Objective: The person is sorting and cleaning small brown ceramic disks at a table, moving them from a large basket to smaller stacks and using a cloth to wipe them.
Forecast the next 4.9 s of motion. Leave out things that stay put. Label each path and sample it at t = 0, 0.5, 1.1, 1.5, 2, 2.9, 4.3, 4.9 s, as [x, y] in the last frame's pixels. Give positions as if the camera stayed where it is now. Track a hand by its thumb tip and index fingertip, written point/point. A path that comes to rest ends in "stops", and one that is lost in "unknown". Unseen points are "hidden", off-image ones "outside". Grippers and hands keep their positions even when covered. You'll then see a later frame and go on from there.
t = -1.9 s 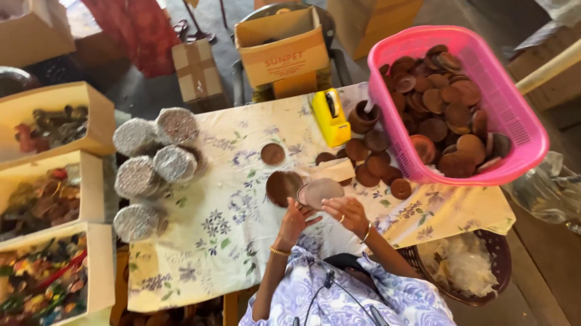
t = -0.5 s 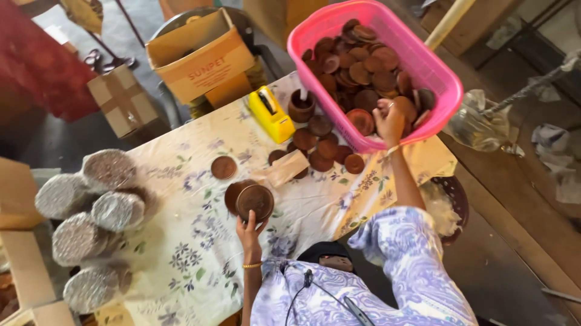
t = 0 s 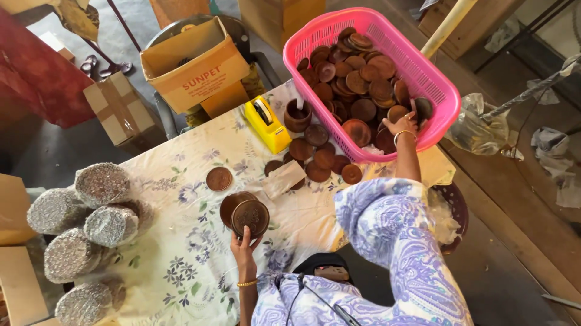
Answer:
stack of brown disks: [250, 218] [257, 220] [204, 244] [221, 237] [248, 212] [240, 213] stops
carved brown disk: [398, 115] [373, 111] [254, 213] [243, 215] hidden hidden hidden hidden
left hand: [246, 228]/[243, 221] [253, 229]/[250, 221] [205, 253]/[197, 249] [219, 245]/[213, 239] [240, 234]/[224, 230] [244, 232]/[235, 225] [257, 230]/[258, 222] [257, 231]/[258, 222]
right hand: [383, 120]/[416, 110] [382, 109]/[386, 106] [263, 208]/[262, 204] [256, 212]/[258, 206] [255, 210]/[258, 205] [279, 203]/[278, 196] [384, 134]/[401, 129] [380, 119]/[390, 117]

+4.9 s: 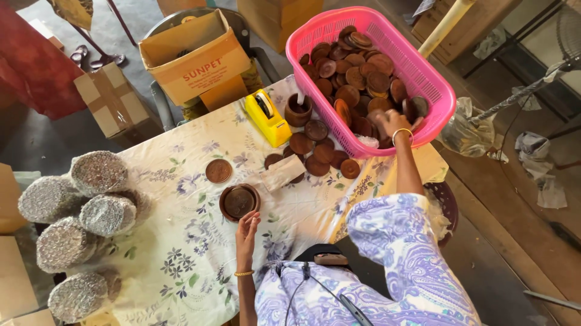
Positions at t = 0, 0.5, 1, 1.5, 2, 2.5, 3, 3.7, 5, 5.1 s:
carved brown disk: hidden hidden hidden hidden hidden hidden hidden hidden [211, 230] [220, 214]
carved brown disk: [381, 121] [277, 200] [243, 207] [228, 145] stops
reddish-brown round lid: hidden [290, 203] [231, 237] [235, 224] [232, 206] [233, 206] [231, 207] [245, 160] [248, 172] [248, 172]
left hand: [255, 220]/[255, 212] [250, 222]/[257, 214] [227, 236]/[221, 225] [226, 231]/[215, 224] [239, 229]/[220, 221] [241, 230]/[223, 224] [245, 228]/[227, 223] [245, 229]/[230, 223] stops
right hand: [377, 116]/[387, 115] [285, 197]/[292, 189] [256, 193]/[254, 190] [250, 211]/[249, 208] [252, 212]/[256, 201] [246, 222]/[229, 181] [241, 223]/[226, 184] [244, 175]/[261, 142] [239, 208]/[235, 190] [242, 196]/[245, 185]

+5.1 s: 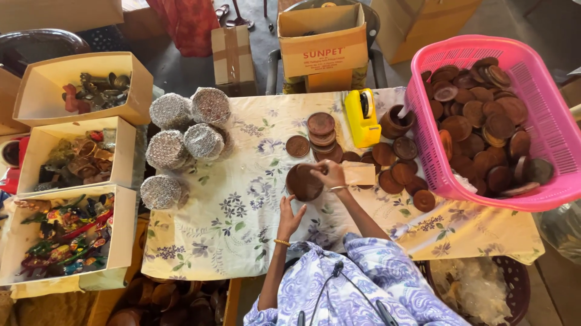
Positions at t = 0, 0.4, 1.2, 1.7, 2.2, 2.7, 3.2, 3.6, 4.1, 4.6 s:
carved brown disk: [317, 172] [335, 165] [345, 177] stops
reddish-brown round lid: [330, 155] [330, 155] [330, 155] [330, 155] [330, 155] [328, 156] [335, 157] [357, 157] [331, 215] [319, 208]
beige wiping cloth: [358, 173] [358, 173] [362, 153] [334, 148] [330, 156] [333, 156] [346, 152] [372, 159] [359, 193] [382, 203]
left hand: [306, 206]/[293, 196] [308, 208]/[295, 197] [319, 211]/[321, 195] [314, 206]/[315, 192] [312, 207]/[312, 197] [314, 208]/[313, 198] [315, 207]/[312, 198] [315, 199]/[313, 189] [317, 191]/[325, 185] [329, 224]/[324, 195]
right hand: [312, 174]/[318, 166] [346, 172]/[351, 168] [367, 156]/[376, 146] [326, 158]/[347, 137] [322, 161]/[345, 140] [319, 166]/[342, 143] [335, 154]/[358, 145] [360, 154]/[369, 152] [369, 177]/[360, 173] [385, 205]/[394, 186]

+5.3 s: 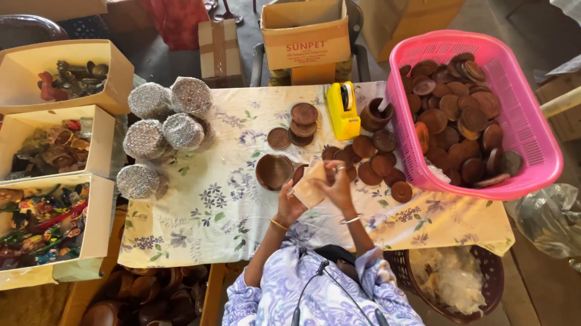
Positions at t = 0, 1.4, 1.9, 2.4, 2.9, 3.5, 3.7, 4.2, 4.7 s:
beige wiping cloth: [311, 185] [307, 190] [304, 188] [311, 166] [294, 171] [297, 163] [306, 166] [305, 166] [295, 174]
left hand: [296, 183]/[312, 178] [283, 180]/[309, 178] [276, 181]/[304, 178] [277, 180]/[300, 174] [270, 180]/[293, 171] [303, 191]/[307, 180] [303, 189]/[303, 174] [299, 183]/[300, 172] [294, 188]/[293, 176]
right hand: [313, 180]/[328, 164] [315, 188]/[321, 175] [302, 194]/[306, 179] [310, 175]/[316, 164] [289, 184]/[289, 179] [301, 169]/[294, 156] [306, 168]/[301, 158] [306, 169]/[301, 161] [299, 178]/[292, 169]

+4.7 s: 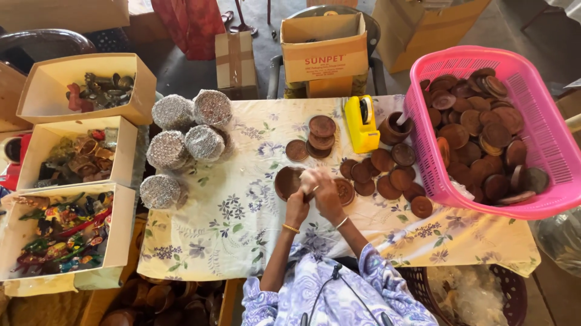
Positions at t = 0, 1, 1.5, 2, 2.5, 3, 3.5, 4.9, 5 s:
reddish-brown round lid: [309, 188] [316, 189] [315, 192] [311, 192] [313, 194] [321, 194] [309, 197] [319, 193] [318, 190]
beige wiping cloth: [310, 180] [326, 176] [323, 176] [311, 182] [311, 182] [335, 185] [309, 183] [325, 175] [326, 173]
left hand: [307, 194]/[306, 183] [321, 196]/[315, 199] [320, 198]/[315, 198] [322, 200]/[318, 200] [322, 199]/[316, 200] [321, 196]/[314, 195] [313, 199]/[314, 197] [321, 192]/[320, 202] [317, 185]/[319, 198]
right hand: [313, 185]/[307, 175] [324, 178]/[321, 168] [321, 182]/[321, 167] [314, 189]/[308, 178] [315, 186]/[309, 176] [331, 181]/[327, 181] [308, 195]/[298, 187] [321, 175]/[318, 166] [321, 174]/[320, 164]

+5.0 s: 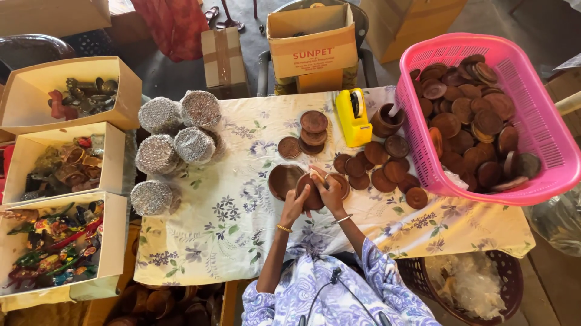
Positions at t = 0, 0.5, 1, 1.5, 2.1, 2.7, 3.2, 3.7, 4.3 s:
reddish-brown round lid: [310, 192] [298, 180] [295, 180] [309, 202] [298, 186] [299, 186] [304, 194] stops
beige wiping cloth: [318, 174] [313, 174] [313, 176] [306, 188] [310, 178] [311, 183] [306, 179] [312, 181] [311, 183]
left hand: [310, 187]/[312, 199] [294, 178]/[303, 186] [291, 177]/[299, 184] [301, 192]/[304, 196] [292, 180]/[299, 186] [290, 181]/[296, 189] [296, 184]/[302, 189] [297, 185]/[301, 191] [299, 190]/[303, 195]
right hand: [313, 176]/[311, 166] [314, 185]/[312, 170] [306, 187]/[307, 174] [317, 175]/[304, 186] [312, 177]/[303, 175] [322, 177]/[304, 176] [313, 175]/[300, 180] [321, 175]/[307, 179] [320, 178]/[308, 183]

